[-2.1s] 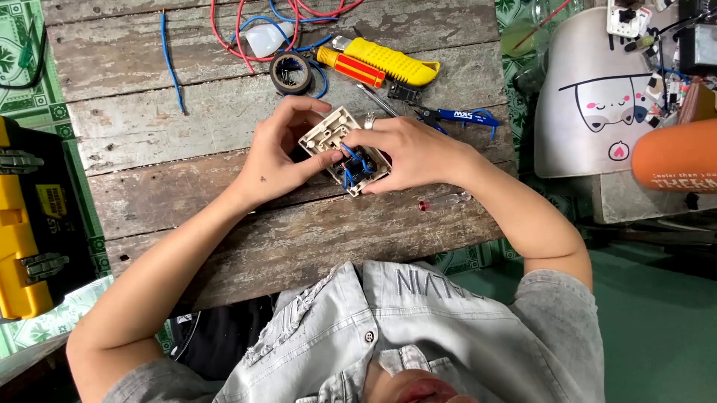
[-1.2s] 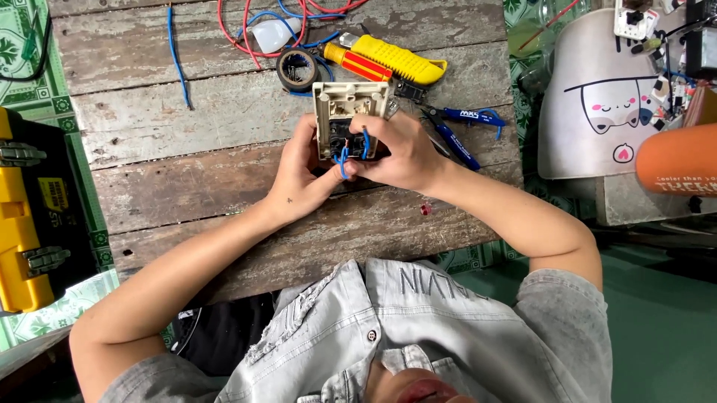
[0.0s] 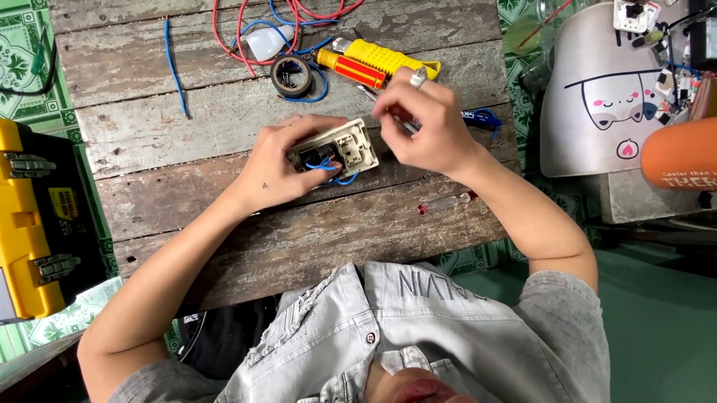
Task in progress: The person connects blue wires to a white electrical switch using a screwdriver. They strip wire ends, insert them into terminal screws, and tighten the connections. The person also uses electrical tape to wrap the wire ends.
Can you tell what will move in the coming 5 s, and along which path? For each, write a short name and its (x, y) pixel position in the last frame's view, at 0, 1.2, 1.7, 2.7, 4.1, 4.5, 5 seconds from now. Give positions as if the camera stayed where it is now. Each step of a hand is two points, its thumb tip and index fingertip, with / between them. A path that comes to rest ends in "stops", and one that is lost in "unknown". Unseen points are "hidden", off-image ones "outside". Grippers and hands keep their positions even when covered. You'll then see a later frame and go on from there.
white electrical switch with blue wires: (334, 154) (323, 174) (327, 145) (319, 145) (324, 155) (327, 151) (322, 155)
left hand: (332, 168)/(344, 124) (326, 176)/(328, 137) (328, 168)/(324, 124) (307, 127)/(301, 128) (314, 143)/(312, 153) (311, 148)/(313, 152) (317, 146)/(315, 142)
right hand: (382, 112)/(377, 116) (354, 195)/(344, 180) (356, 168)/(343, 146) (341, 163)/(333, 149) (347, 166)/(345, 161) (351, 166)/(349, 158) (354, 161)/(347, 149)

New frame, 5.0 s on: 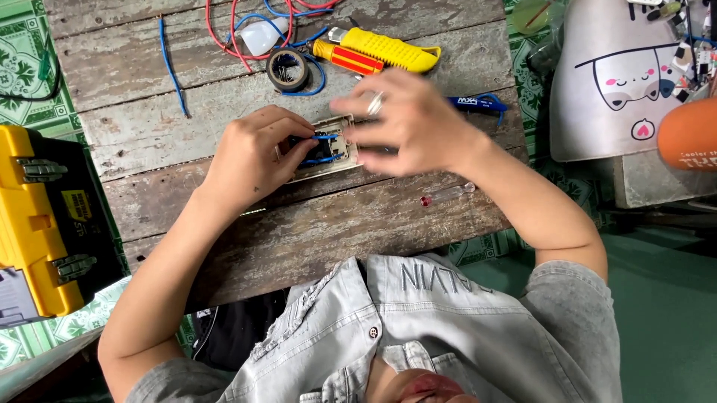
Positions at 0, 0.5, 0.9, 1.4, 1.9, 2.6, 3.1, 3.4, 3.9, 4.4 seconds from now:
white electrical switch with blue wires: (319, 149) (321, 150) (316, 150) (304, 151) (316, 148) (318, 147) (313, 149) (314, 148) (311, 149) (299, 149)
right hand: (353, 153)/(344, 141) (351, 148)/(338, 117) (350, 172)/(335, 146) (344, 172)/(331, 150) (347, 171)/(345, 152) (345, 170)/(343, 153) (345, 169)/(335, 150) (347, 168)/(332, 147) (348, 169)/(328, 148) (397, 108)/(385, 122)

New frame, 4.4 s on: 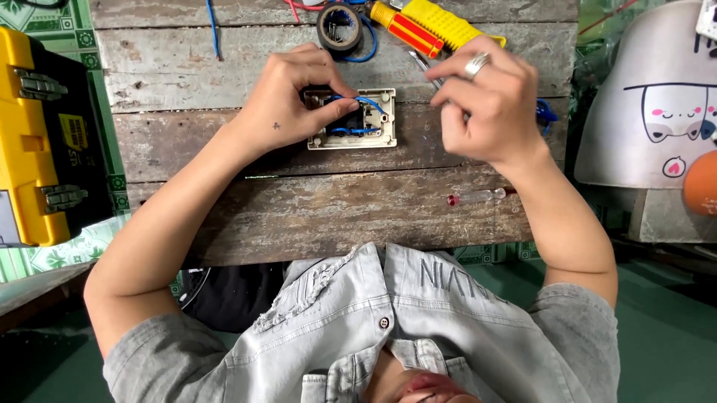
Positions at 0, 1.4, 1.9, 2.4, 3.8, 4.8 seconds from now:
white electrical switch with blue wires: (352, 119) (379, 112) (379, 112) (379, 112) (350, 118) (351, 117)
thin metal screwdriver shaft: (436, 82) (436, 82) (436, 82) (436, 82) (449, 62) (430, 105)
right hand: (458, 93)/(441, 106) (278, 280)/(243, 327) (277, 211)/(245, 264) (346, 144)/(342, 139) (440, 58)/(449, 52) (408, 111)/(410, 107)

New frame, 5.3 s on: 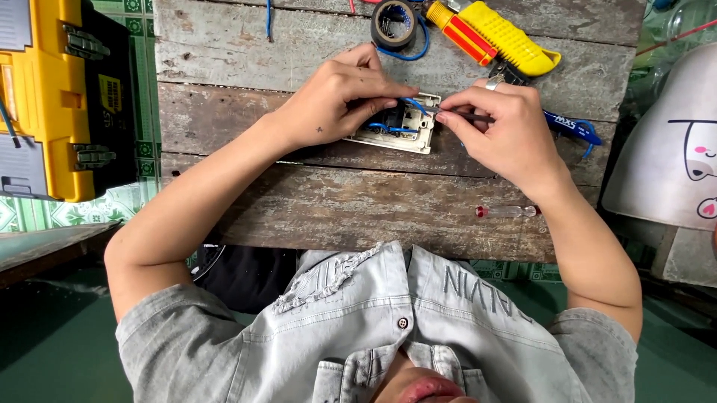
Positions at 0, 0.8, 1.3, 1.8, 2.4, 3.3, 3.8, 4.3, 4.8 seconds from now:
white electrical switch with blue wires: (392, 121) (396, 126) (408, 125) (417, 123) stops
left hand: (398, 103)/(417, 91) (397, 105)/(417, 96) (403, 105)/(421, 100) (405, 103)/(418, 100) (409, 103)/(416, 103) stops
right hand: (439, 115)/(441, 111) (440, 117)/(436, 108) (443, 115)/(436, 102) (451, 113)/(442, 115) (452, 111)/(440, 111) (452, 109)/(442, 113) (452, 110)/(442, 113) (447, 114)/(442, 114) (454, 109)/(442, 107)

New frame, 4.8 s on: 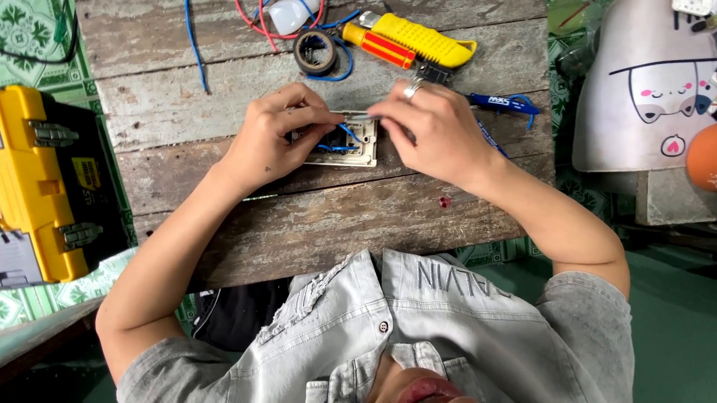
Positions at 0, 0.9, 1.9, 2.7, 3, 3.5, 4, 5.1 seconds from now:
thin metal screwdriver shaft: (388, 119) (381, 131) (388, 119) (406, 60) (405, 64) (449, 75) (416, 109) (404, 125)
left hand: (333, 120)/(341, 121) (324, 124)/(319, 132) (332, 126)/(336, 126) (310, 162)/(345, 116) (329, 174)/(349, 128) (342, 180)/(358, 126) (349, 195)/(359, 127) (351, 187)/(365, 128)
right hand: (384, 115)/(372, 116) (348, 114)/(340, 123) (372, 118)/(347, 104) (398, 73)/(393, 47) (392, 62)/(378, 68) (407, 88)/(398, 87) (375, 133)/(385, 115) (365, 139)/(368, 128)

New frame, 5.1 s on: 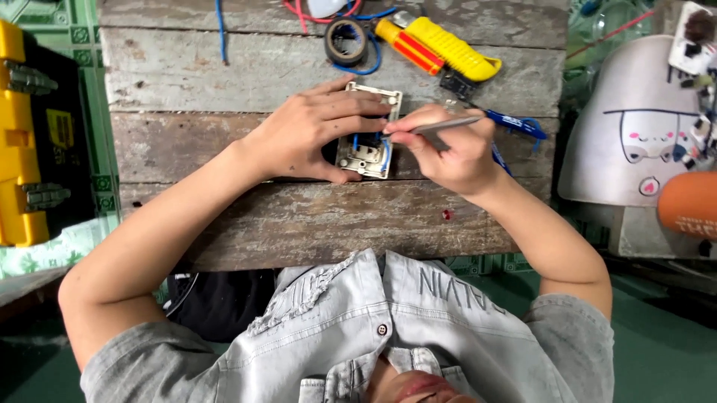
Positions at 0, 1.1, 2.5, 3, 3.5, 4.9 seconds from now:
thin metal screwdriver shaft: (432, 127) (414, 133) (409, 127) (421, 121) (413, 131) (421, 139)
left hand: (363, 182)/(387, 124) (368, 172)/(396, 115) (373, 171)/(398, 109) (361, 175)/(387, 112) (363, 175)/(388, 114) (362, 179)/(389, 121)
right hand: (391, 135)/(395, 125) (390, 134)/(390, 131) (383, 130)/(386, 129) (375, 134)/(381, 131) (383, 139)/(387, 121) (389, 140)/(392, 132)

